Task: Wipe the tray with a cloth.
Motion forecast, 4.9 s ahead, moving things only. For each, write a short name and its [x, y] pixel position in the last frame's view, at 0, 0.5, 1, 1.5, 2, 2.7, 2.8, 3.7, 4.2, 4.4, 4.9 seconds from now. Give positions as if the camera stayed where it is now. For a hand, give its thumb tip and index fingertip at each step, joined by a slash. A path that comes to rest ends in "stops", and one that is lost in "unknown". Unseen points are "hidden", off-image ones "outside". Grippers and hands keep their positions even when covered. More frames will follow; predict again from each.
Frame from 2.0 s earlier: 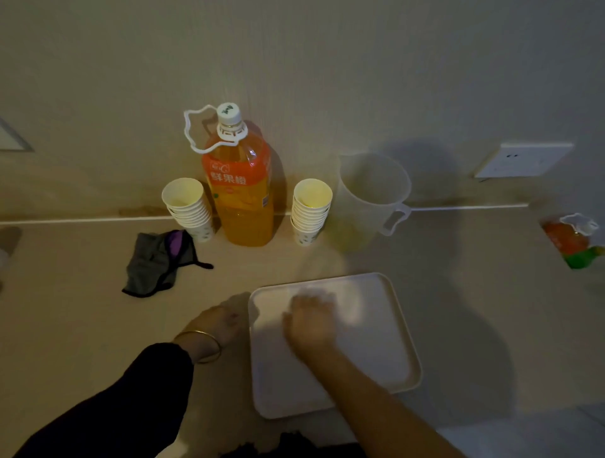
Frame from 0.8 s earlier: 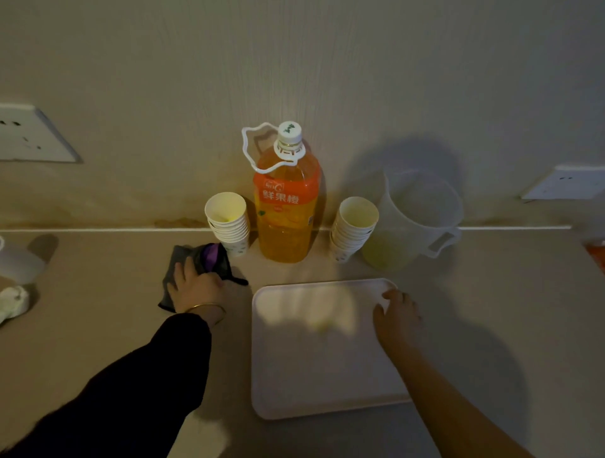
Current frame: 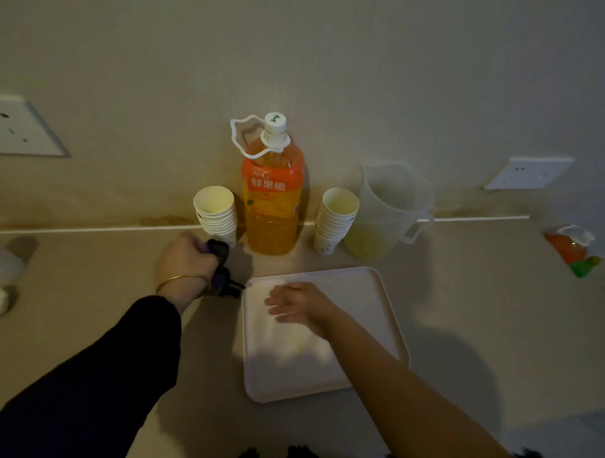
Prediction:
gray and purple cloth: [216, 269] [338, 294] [353, 301] [281, 293] [272, 356] [327, 363] [300, 370] [384, 374] [369, 313] [372, 311] [344, 292]
white rectangular tray: [321, 330] [321, 330] [322, 331] [326, 331] [323, 330] [321, 331] [320, 331] [323, 338] [320, 345] [319, 349] [321, 351]
left hand: [207, 252]/[204, 251] [284, 292]/[288, 285] [252, 334]/[243, 313] [252, 330]/[243, 313] [257, 330]/[246, 317] [251, 340]/[250, 325] [250, 336]/[252, 320] [260, 334]/[247, 317] [259, 331]/[243, 325] [258, 337]/[241, 327] [266, 289]/[259, 290]
right hand: [273, 289]/[270, 294] [344, 278]/[335, 278] [338, 314]/[348, 288] [264, 296]/[277, 279] [270, 339]/[275, 307] [331, 331]/[343, 309] [305, 341]/[315, 306] [379, 355]/[382, 339] [369, 297]/[376, 288] [376, 296]/[367, 295] [354, 262]/[351, 256]

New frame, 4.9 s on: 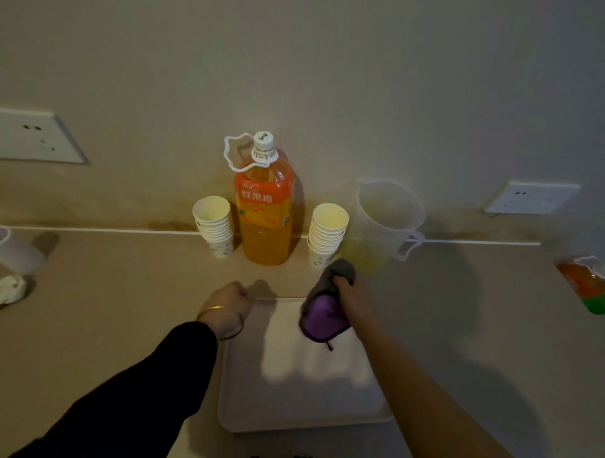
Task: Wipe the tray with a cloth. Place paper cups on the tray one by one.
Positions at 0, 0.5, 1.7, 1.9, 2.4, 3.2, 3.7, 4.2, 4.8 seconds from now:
gray and purple cloth: [326, 304] [288, 279] [177, 252] stops
stack of paper cups: [326, 234] [326, 234] [327, 232] [326, 232] [328, 234] [285, 274] [268, 286] [265, 285] [196, 270]
white paper cup: hidden hidden hidden hidden hidden hidden [269, 271] [273, 247] [254, 292]
left hand: [250, 295]/[245, 296] [287, 263]/[281, 270] [210, 278]/[196, 270] [214, 285]/[209, 278] [230, 273]/[230, 268] [303, 301]/[285, 261] [284, 306]/[267, 264] [284, 304]/[263, 262] [224, 281]/[192, 259]
right hand: [337, 275]/[337, 269] [298, 242]/[302, 243] [309, 254]/[338, 251] [298, 245]/[319, 238] [303, 250]/[323, 236] [318, 280]/[314, 264] [264, 302]/[263, 244] [266, 267]/[275, 221] [256, 313]/[261, 273]

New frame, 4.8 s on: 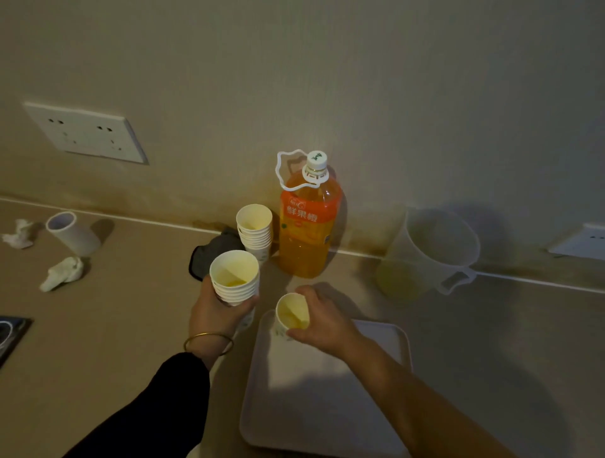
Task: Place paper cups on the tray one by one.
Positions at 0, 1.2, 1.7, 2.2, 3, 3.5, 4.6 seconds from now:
white rectangular tray: [329, 382] [330, 384] [335, 369] [336, 362] stops
stack of paper cups: [235, 282] [230, 284] [235, 280] [237, 282] [283, 326] [301, 352] [300, 345]
white paper cup: [291, 315] [289, 302] stops
white paper cup: hidden hidden hidden hidden [287, 316] [351, 284] [323, 304]
left hand: [262, 297]/[232, 268] [252, 299]/[222, 266] [256, 297]/[228, 265] [259, 299]/[228, 267] [301, 354]/[280, 300] [317, 378]/[305, 325] [314, 371]/[302, 323]
right hand: [287, 331]/[296, 289] [328, 349]/[334, 308] [346, 322]/[346, 305] [346, 318]/[342, 302] [288, 343]/[274, 281] [347, 297]/[360, 253] [315, 322]/[326, 276]

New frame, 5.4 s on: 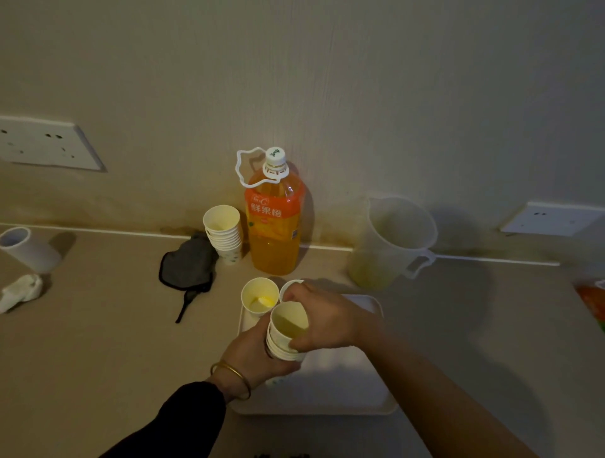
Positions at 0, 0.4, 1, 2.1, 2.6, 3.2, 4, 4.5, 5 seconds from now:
stack of paper cups: [285, 347] [278, 341] [278, 334] [287, 335] [283, 340] [285, 332] [294, 330] [280, 336] [257, 341]
white paper cup: [289, 325] [348, 278] [330, 294] [334, 300] stops
white paper cup: hidden hidden hidden [291, 323] [338, 278] [371, 304] stops
white paper cup: hidden hidden hidden hidden hidden hidden hidden [286, 318] [282, 304]
left hand: [309, 367]/[296, 308] [297, 359]/[281, 310] [293, 354]/[281, 307] [306, 355]/[290, 307] [302, 362]/[286, 311] [302, 353]/[285, 305] [310, 354]/[287, 304] [297, 358]/[288, 309] [276, 354]/[265, 309]
right hand: [288, 344]/[281, 296] [344, 278]/[356, 247] [324, 311]/[332, 274] [291, 350]/[285, 297] [336, 282]/[342, 246] [369, 321]/[381, 283] [315, 317]/[321, 278] [278, 343]/[278, 288] [278, 311]/[290, 267]

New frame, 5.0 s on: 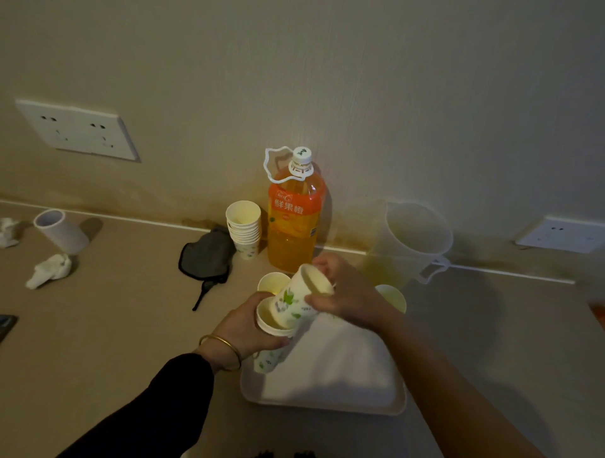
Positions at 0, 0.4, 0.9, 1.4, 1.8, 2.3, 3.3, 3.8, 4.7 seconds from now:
stack of paper cups: [274, 330] [233, 308] [224, 292] [247, 270] [274, 273] [270, 269] [257, 269] [281, 275] [275, 269]
white paper cup: [301, 295] [283, 338] [263, 336] stops
white paper cup: hidden hidden hidden hidden [281, 269] [311, 250] [304, 337] stops
white paper cup: hidden hidden hidden hidden hidden hidden hidden [285, 270] [339, 249]
left hand: [292, 342]/[281, 300] [256, 317]/[233, 286] [244, 304]/[217, 272] [270, 285]/[246, 244] [290, 290]/[279, 249] [291, 287]/[271, 250] [277, 285]/[248, 246] [303, 295]/[273, 250] [295, 288]/[271, 248]
right hand: [297, 301]/[309, 262] [281, 355]/[280, 311] [264, 353]/[253, 311] [269, 273]/[276, 253] [271, 287]/[275, 241] [308, 257]/[324, 220] [305, 383]/[302, 322] [287, 287]/[300, 253] [338, 249]/[355, 220]

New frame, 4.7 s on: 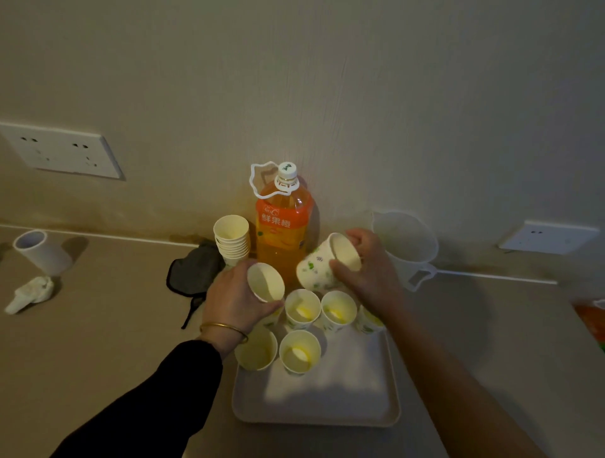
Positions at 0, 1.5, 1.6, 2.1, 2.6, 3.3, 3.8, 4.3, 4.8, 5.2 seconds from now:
stack of paper cups: [265, 284] [306, 294] [307, 293] [304, 296] [320, 301] [313, 301] [308, 294] [307, 296] [315, 298] [274, 299]
white paper cup: [327, 263] [342, 352] stops
white paper cup: hidden [312, 288] [313, 288] [312, 290] [336, 301] [385, 274] [385, 356] [382, 353] [384, 360] [384, 360]
left hand: [285, 303]/[260, 263] [329, 322]/[304, 272] [329, 318]/[305, 270] [324, 320]/[302, 262] [337, 328]/[329, 263] [331, 322]/[316, 260] [324, 309]/[303, 256] [323, 311]/[303, 258] [335, 310]/[311, 257] [291, 299]/[271, 254]
right hand: [326, 263]/[342, 232] [291, 299]/[306, 280] [287, 305]/[302, 279] [291, 307]/[305, 276] [319, 310]/[331, 273] [387, 269]/[406, 251] [371, 371]/[394, 332] [362, 372]/[385, 332] [308, 335]/[320, 279] [268, 319]/[268, 263]

